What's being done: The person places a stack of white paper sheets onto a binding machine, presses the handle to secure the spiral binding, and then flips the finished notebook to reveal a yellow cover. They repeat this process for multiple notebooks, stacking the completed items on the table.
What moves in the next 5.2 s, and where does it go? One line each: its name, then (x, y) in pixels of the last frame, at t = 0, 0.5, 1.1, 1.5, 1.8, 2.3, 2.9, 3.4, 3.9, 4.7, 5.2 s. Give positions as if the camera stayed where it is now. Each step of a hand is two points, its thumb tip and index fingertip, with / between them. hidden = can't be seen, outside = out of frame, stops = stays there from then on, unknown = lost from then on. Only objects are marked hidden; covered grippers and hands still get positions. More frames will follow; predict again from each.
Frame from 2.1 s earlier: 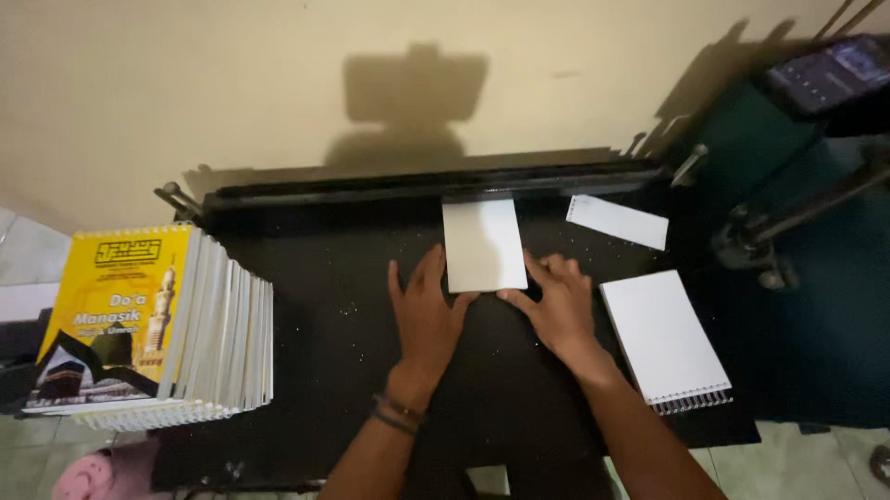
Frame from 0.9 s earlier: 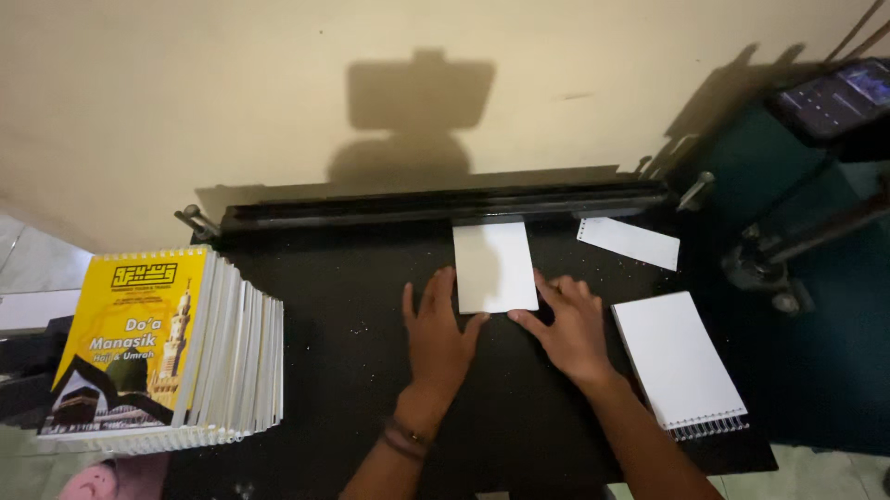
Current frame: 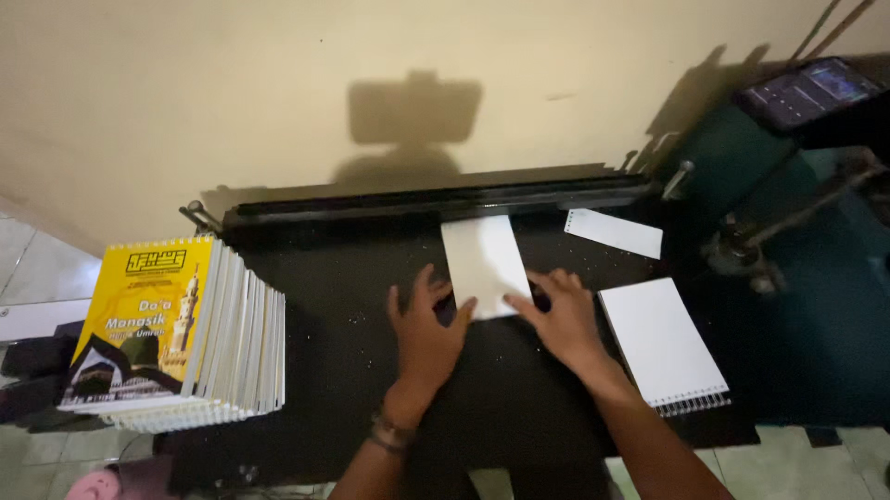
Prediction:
spiral notebook with yellow cover: (485, 267) (510, 345) (524, 352) (488, 380) (490, 383) (433, 377) (483, 389) (490, 389) (491, 384) (82, 342) (143, 319)
left hand: (475, 299)/(431, 267) (471, 344)/(453, 307) (551, 444)/(486, 374) (497, 424)/(478, 395) (490, 429)/(487, 405) (406, 416)/(390, 386) (450, 422)/(405, 379) (437, 422)/(437, 400) (415, 436)/(412, 411) (3, 448)/outside (113, 405)/(38, 387)
right hand: (510, 294)/(526, 274) (543, 334)/(568, 319) (540, 373)/(531, 351) (492, 455)/(524, 333) (493, 433)/(515, 328) (597, 328)/(596, 323) (529, 394)/(518, 363) (538, 387)/(530, 347) (533, 381)/(528, 357) (141, 258)/(121, 222) (165, 245)/(190, 227)

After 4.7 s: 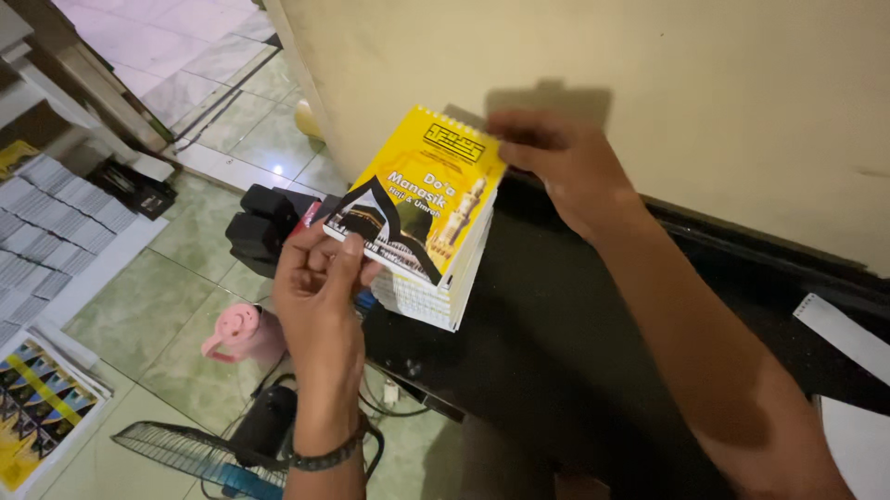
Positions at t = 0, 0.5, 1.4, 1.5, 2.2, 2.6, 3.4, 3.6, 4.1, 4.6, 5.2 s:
spiral notebook with yellow cover: (417, 194) (432, 201) stops
spiral notebook with yellow cover: (859, 447) (859, 447) (859, 447) (859, 447) (884, 493) outside (783, 479) (766, 465) (768, 460) (770, 459) (722, 401)
left hand: (351, 243)/(333, 226) (396, 254)/(363, 214) (397, 254)/(357, 223) (394, 258)/(334, 227) (622, 418)/(628, 395) (709, 448)/(726, 421) (761, 474)/(761, 427) (774, 485)/(753, 407) (765, 465)/(759, 408) (755, 459)/(750, 412) (650, 402)/(644, 363)
right hand: (497, 150)/(491, 116) (483, 151)/(489, 147) (493, 149)/(492, 144) (514, 146)/(510, 144) outside outside outside/(839, 450) outside/(838, 464) (866, 499)/(838, 451) (853, 493)/(843, 447) (789, 397)/(781, 379)

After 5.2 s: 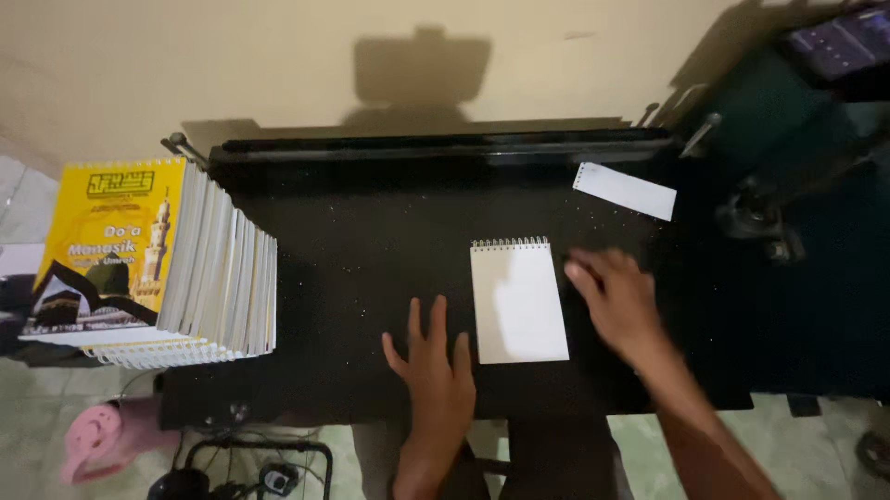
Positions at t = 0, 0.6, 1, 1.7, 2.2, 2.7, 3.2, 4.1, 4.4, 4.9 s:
spiral notebook with yellow cover: (519, 301) (507, 261) (502, 204) (505, 203) (509, 203) (512, 202) (510, 201) (509, 202) (500, 251) (528, 333)
left hand: (463, 333)/(449, 298) (498, 316)/(465, 257) (491, 249)/(456, 193) (493, 248)/(459, 196) (494, 249)/(462, 199) (493, 251)/(464, 204) (493, 251)/(462, 202) (494, 251)/(459, 199) (467, 256)/(439, 232) (486, 339)/(486, 320)
right hand: (574, 269)/(572, 252) (524, 321)/(548, 262) (513, 260)/(539, 205) (519, 255)/(542, 207) (521, 256)/(543, 209) (521, 254)/(543, 209) (524, 252)/(545, 206) (524, 253)/(543, 211) (548, 242)/(553, 240) (567, 338)/(575, 289)

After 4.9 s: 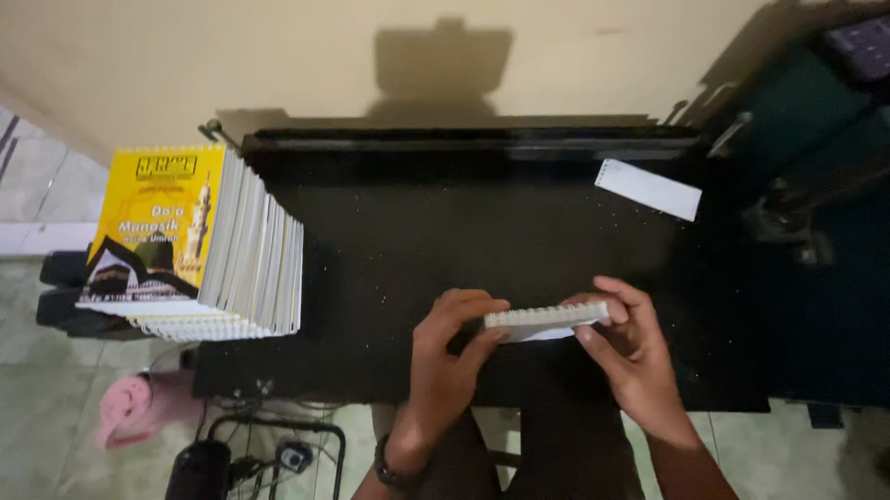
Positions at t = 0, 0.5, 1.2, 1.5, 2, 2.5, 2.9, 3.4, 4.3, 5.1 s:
spiral notebook with yellow cover: (545, 321) (535, 298) (504, 323) (495, 324) (509, 340) (503, 351) (504, 335) (297, 284) (147, 217) (373, 167)
left hand: (504, 325)/(505, 307) (555, 387)/(503, 312) (491, 364)/(478, 334) (463, 373)/(447, 330) (469, 355)/(442, 318) (475, 363)/(455, 351) (431, 364)/(425, 343) (205, 369)/(160, 330) (125, 296)/(72, 272) (316, 234)/(282, 206)
right hand: (583, 329)/(594, 282) (551, 333)/(537, 310) (644, 276)/(631, 236) (591, 320)/(586, 287) (563, 351)/(552, 319) (547, 349)/(539, 329) (553, 343)/(549, 314) (377, 211)/(359, 184) (169, 129)/(178, 123) (438, 105)/(438, 91)

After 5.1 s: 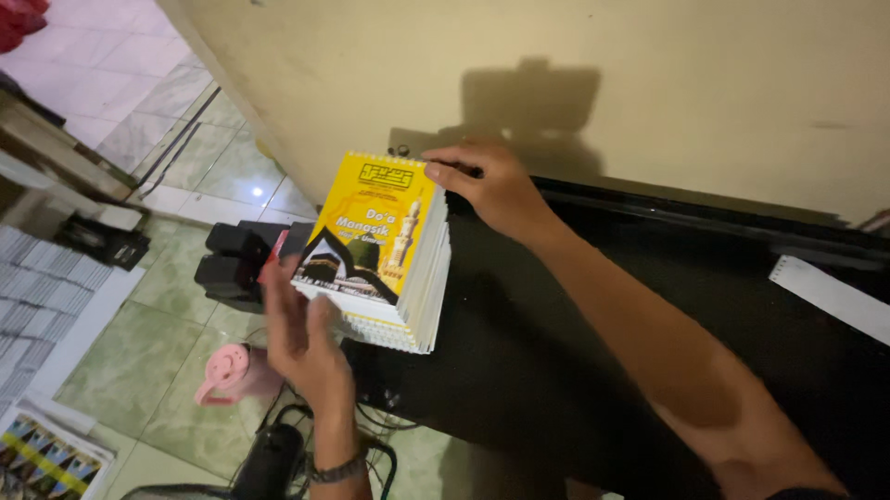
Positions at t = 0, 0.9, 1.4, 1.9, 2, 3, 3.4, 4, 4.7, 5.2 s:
stack of white spiral notebooks: hidden outside outside outside outside outside outside outside (698, 332) (687, 318)
right hand: (429, 167)/(423, 154) outside outside outside outside outside outside outside (775, 381)/(725, 336) (767, 388)/(732, 361)

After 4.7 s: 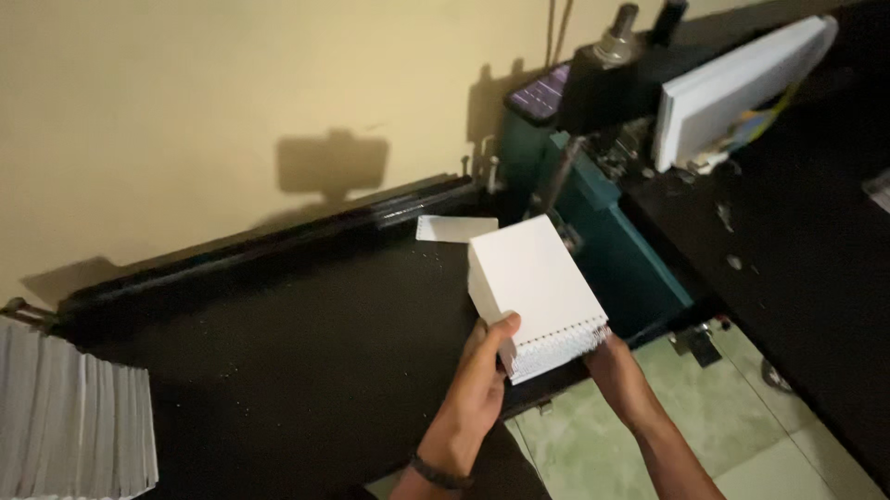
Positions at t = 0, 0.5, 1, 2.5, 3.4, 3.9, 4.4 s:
white spiral notebook: hidden hidden (530, 278) (287, 452) (297, 441) (302, 416) (304, 408)
left hand: (513, 320)/(508, 298) (511, 307)/(487, 292) (451, 340)/(450, 314) (263, 451)/(273, 445) (277, 440)/(279, 416) (291, 412)/(296, 397) (302, 421)/(285, 393)
right hand: (595, 320)/(570, 292) (601, 328)/(582, 313) (558, 351)/(553, 336) (295, 437)/(287, 434) (329, 420)/(319, 400) (324, 408)/(310, 375) (317, 395)/(306, 371)

